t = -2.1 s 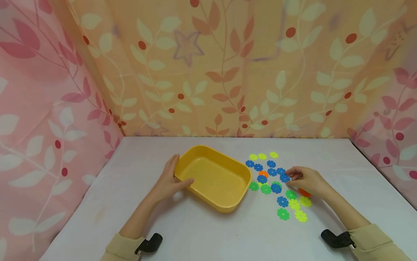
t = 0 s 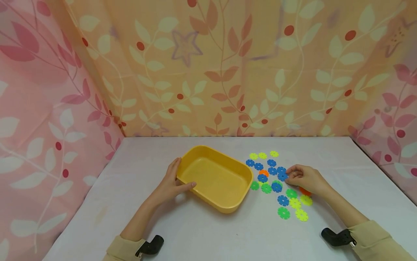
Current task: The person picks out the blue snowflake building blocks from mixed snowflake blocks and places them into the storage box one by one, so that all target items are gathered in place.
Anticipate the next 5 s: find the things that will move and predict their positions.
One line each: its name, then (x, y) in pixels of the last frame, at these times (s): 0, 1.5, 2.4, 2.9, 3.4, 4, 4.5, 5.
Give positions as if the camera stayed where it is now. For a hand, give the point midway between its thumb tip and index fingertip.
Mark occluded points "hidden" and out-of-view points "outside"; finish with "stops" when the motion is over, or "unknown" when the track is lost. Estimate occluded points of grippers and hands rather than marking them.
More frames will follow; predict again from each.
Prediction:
blue snowflake block: (283, 176) (279, 174) (195, 149) (191, 176) stops
right hand: (286, 179) (282, 178) (198, 152) (193, 175) (191, 177) (191, 165) (234, 145) (265, 173)

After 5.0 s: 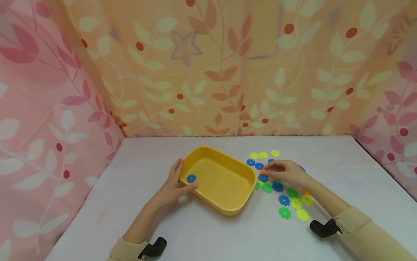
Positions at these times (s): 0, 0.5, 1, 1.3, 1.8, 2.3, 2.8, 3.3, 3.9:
blue snowflake block: (263, 178) (263, 177) (263, 178) (263, 178) (263, 178) (262, 178) (263, 177) (263, 167) (226, 149)
right hand: (265, 173) (266, 179) (266, 179) (266, 179) (266, 180) (266, 180) (266, 180) (266, 170) (230, 151)

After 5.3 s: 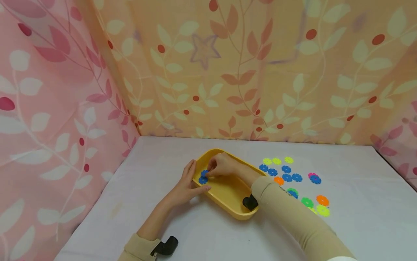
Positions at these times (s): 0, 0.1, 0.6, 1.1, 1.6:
right hand: (207, 175) (208, 175) (211, 175) (212, 174) (210, 161)

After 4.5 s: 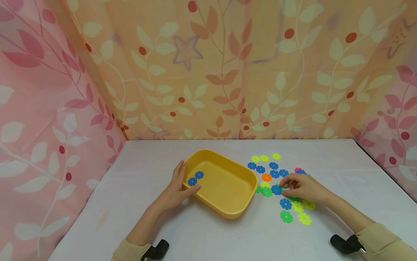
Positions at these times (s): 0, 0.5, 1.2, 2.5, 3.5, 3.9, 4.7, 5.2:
blue snowflake block: (276, 189) (276, 190) (247, 165) (207, 172) (205, 169) stops
right hand: (282, 192) (281, 193) (252, 169) (209, 174) (218, 161) (256, 154) (288, 173) (289, 176)

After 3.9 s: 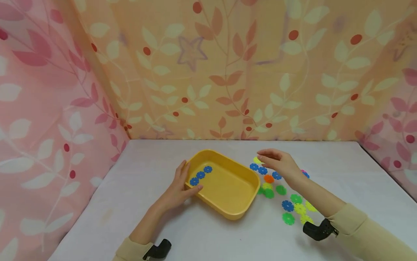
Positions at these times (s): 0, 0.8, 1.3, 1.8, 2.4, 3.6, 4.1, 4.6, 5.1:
blue snowflake block: (286, 174) (286, 174) (286, 174) (286, 174) (284, 172) (204, 189) stops
right hand: (258, 155) (290, 175) (291, 178) (291, 178) (288, 175) (207, 189) (204, 190) (206, 186) (236, 168)

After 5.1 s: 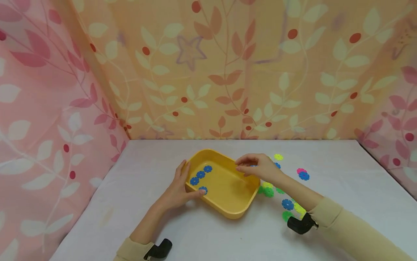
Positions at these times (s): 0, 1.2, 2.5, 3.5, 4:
blue snowflake block: hidden (277, 175) (278, 175) (249, 159) (214, 177)
right hand: (236, 167) (279, 175) (281, 177) (253, 159) (216, 176)

